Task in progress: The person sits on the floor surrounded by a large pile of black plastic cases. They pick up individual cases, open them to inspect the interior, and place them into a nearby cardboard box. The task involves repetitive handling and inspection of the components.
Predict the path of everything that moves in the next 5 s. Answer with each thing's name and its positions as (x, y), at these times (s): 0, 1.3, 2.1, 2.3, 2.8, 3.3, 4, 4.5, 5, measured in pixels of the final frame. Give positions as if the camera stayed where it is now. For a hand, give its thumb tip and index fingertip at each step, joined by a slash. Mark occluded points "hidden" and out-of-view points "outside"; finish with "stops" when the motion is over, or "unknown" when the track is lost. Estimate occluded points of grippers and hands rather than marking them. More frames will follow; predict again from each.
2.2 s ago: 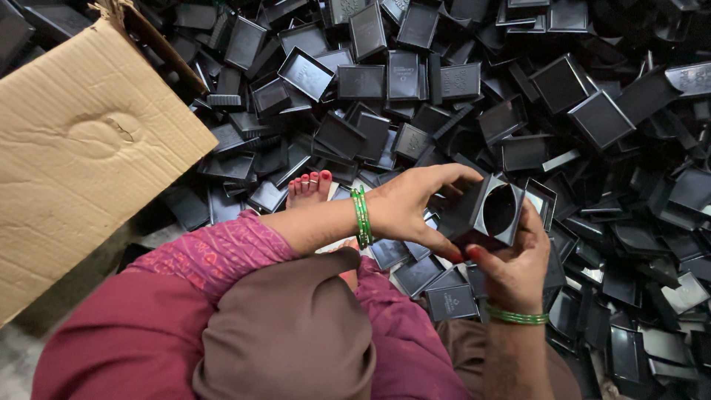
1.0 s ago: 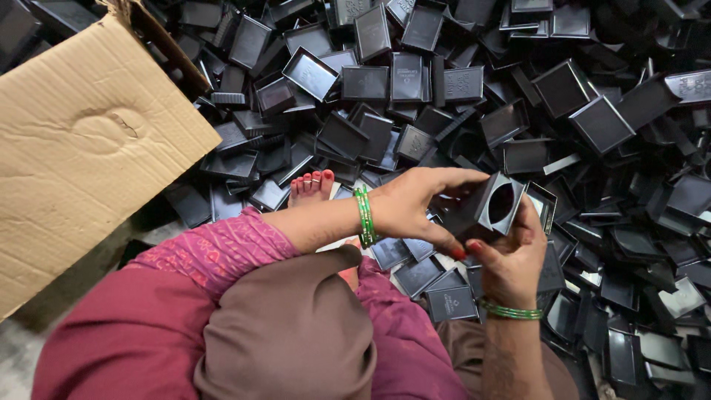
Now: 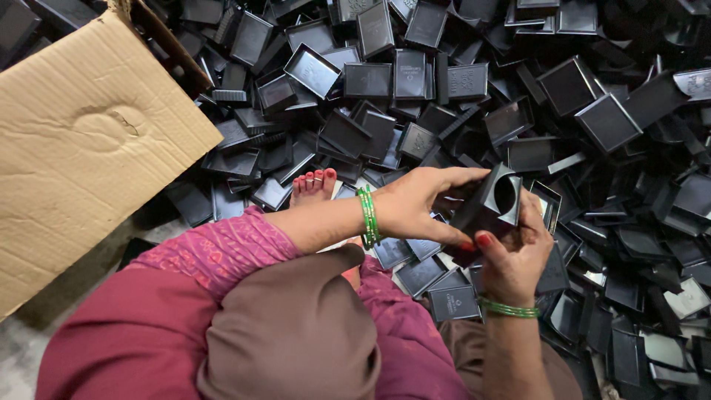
black plastic case: (489, 206) (440, 186) hidden hidden hidden hidden hidden hidden hidden
black plastic case: hidden hidden (416, 204) (412, 222) (398, 218) (383, 213) (437, 222) (438, 222) (439, 196)
left hand: (465, 245)/(489, 172) (437, 198)/(429, 189) (399, 243)/(404, 189) (385, 239)/(379, 191) (386, 236)/(376, 194) (380, 232)/(368, 190) (405, 243)/(448, 172) (416, 262)/(462, 185) (419, 226)/(432, 158)
right hand: (484, 237)/(505, 186) (490, 203)/(467, 185) (405, 223)/(417, 198) (403, 238)/(429, 211) (364, 239)/(378, 205) (375, 230)/(394, 199) (477, 220)/(412, 193) (448, 199)/(413, 180) (471, 215)/(454, 176)

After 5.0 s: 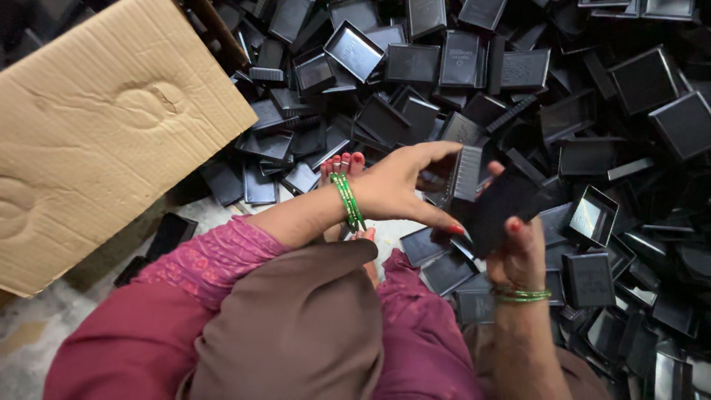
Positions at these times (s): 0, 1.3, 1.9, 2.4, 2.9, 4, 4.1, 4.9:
black plastic case: (480, 198) (482, 213) (458, 177) (469, 124) hidden hidden hidden hidden
left hand: (456, 230)/(476, 157) (465, 222)/(484, 185) (454, 159)/(431, 169) (450, 161)/(435, 147) outside (341, 135)/(328, 111) (327, 150)/(317, 132) (338, 214)/(322, 206)
right hand: (514, 223)/(495, 175) (517, 213)/(493, 177) (485, 197)/(474, 180) (485, 195)/(476, 177) (526, 248)/(539, 238) (442, 278)/(469, 247) (446, 281)/(473, 246) (496, 261)/(498, 260)

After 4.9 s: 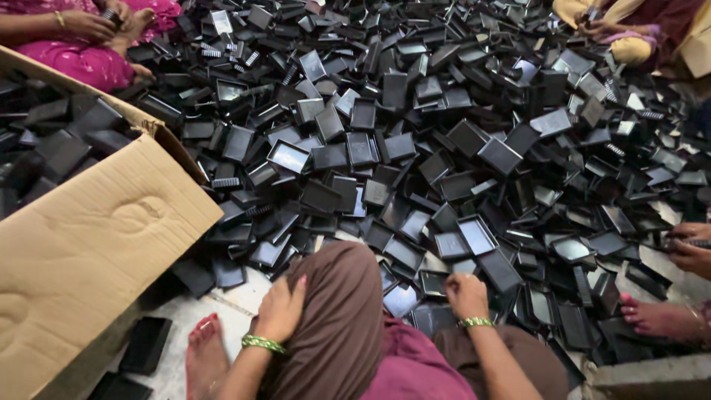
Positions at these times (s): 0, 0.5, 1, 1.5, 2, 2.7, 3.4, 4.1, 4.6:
black plastic case: hidden hidden (382, 270) (404, 274) (416, 277) (410, 281) (415, 289) (402, 290) (399, 281)
left hand: (304, 280)/(287, 281) (388, 262)/(396, 268) (360, 243)/(380, 253) (400, 267)/(393, 248) (406, 283)/(409, 257) (403, 282)/(405, 260) (407, 296)/(415, 269) (394, 263)/(399, 276) (386, 254)/(386, 268)
right hand: (444, 284)/(445, 282) (403, 292)/(407, 288) (451, 238)/(474, 219) (415, 307)/(414, 272) (424, 284)/(430, 247) (409, 282)/(419, 247) (418, 298)/(422, 257) (412, 272)/(411, 261) (399, 299)/(404, 287)

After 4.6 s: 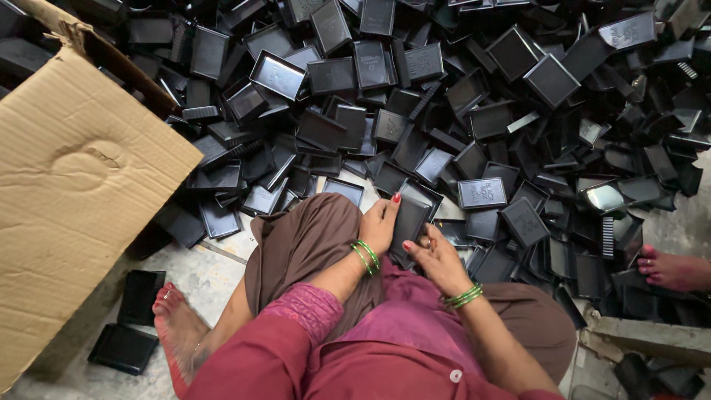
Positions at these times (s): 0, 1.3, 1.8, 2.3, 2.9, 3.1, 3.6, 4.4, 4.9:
black plastic case: (409, 227) (396, 224) (414, 276) (420, 283) (434, 289) (427, 296) (436, 315) (447, 354) (442, 378)
left hand: (396, 199)/(394, 211) (386, 195)/(382, 203) (410, 263)/(421, 259) (406, 257)/(425, 259) (420, 265)/(431, 261) (422, 275)/(415, 260) (435, 316)/(426, 278) outside/(449, 302) outside/(444, 330)
right hand: (409, 246)/(413, 233) (392, 254)/(412, 256) (437, 265)/(426, 225) (426, 263)/(417, 250) (437, 265)/(429, 244) (436, 276)/(428, 252) (445, 324)/(441, 290) outside/(463, 310) outside/(476, 330)

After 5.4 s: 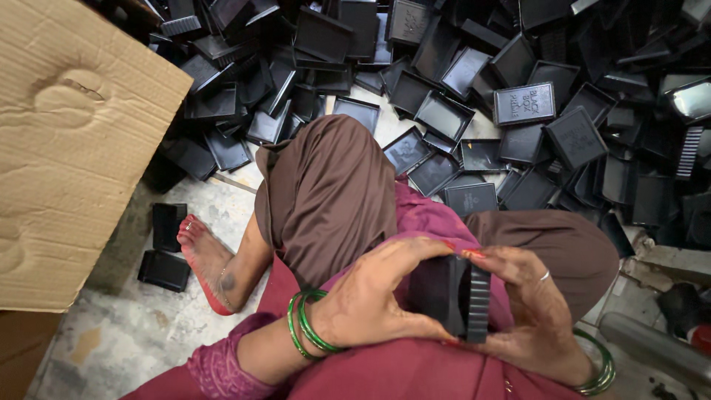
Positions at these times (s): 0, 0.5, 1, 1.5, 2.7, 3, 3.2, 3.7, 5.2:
black plastic case: (450, 297) (453, 301) (453, 303) (484, 200) (460, 196) (466, 194) (455, 235) (441, 241) hidden
left hand: (446, 338)/(448, 246) (445, 353)/(453, 255) (449, 351)/(459, 258) (486, 196)/(464, 151) (457, 207)/(459, 197) (446, 189)/(446, 184) (451, 209)/(441, 200) (430, 188)/(429, 211) unknown
right hand: (456, 340)/(479, 258) (452, 342)/(482, 259) (453, 344)/(477, 263) (448, 259)/(512, 179) (456, 236)/(483, 189) (465, 230)/(494, 188) (443, 262)/(461, 215) (439, 265)/(457, 229) (434, 128)/(453, 78)

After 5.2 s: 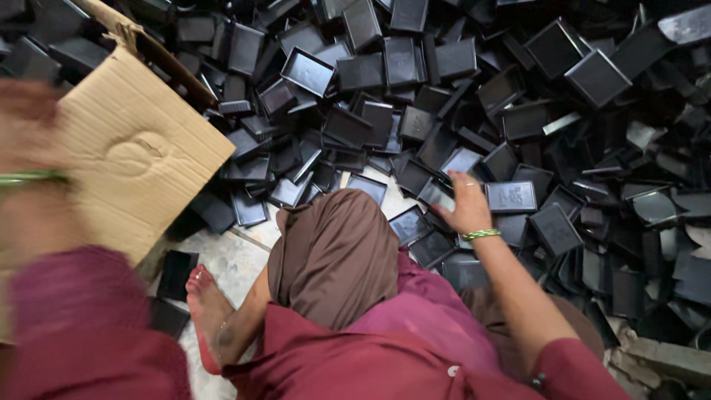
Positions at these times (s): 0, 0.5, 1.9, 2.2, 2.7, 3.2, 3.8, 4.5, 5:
black plastic case: hidden (480, 263) (484, 264) (483, 272) (480, 283) (478, 278) (491, 272) (446, 248) hidden
right hand: (433, 206)/(450, 166) (478, 281)/(478, 253) (505, 279)/(512, 230) (490, 286)/(500, 235) (482, 299)/(492, 246) (503, 273)/(491, 244) (508, 257)/(514, 252) (440, 273)/(444, 255) (479, 263)/(482, 253)

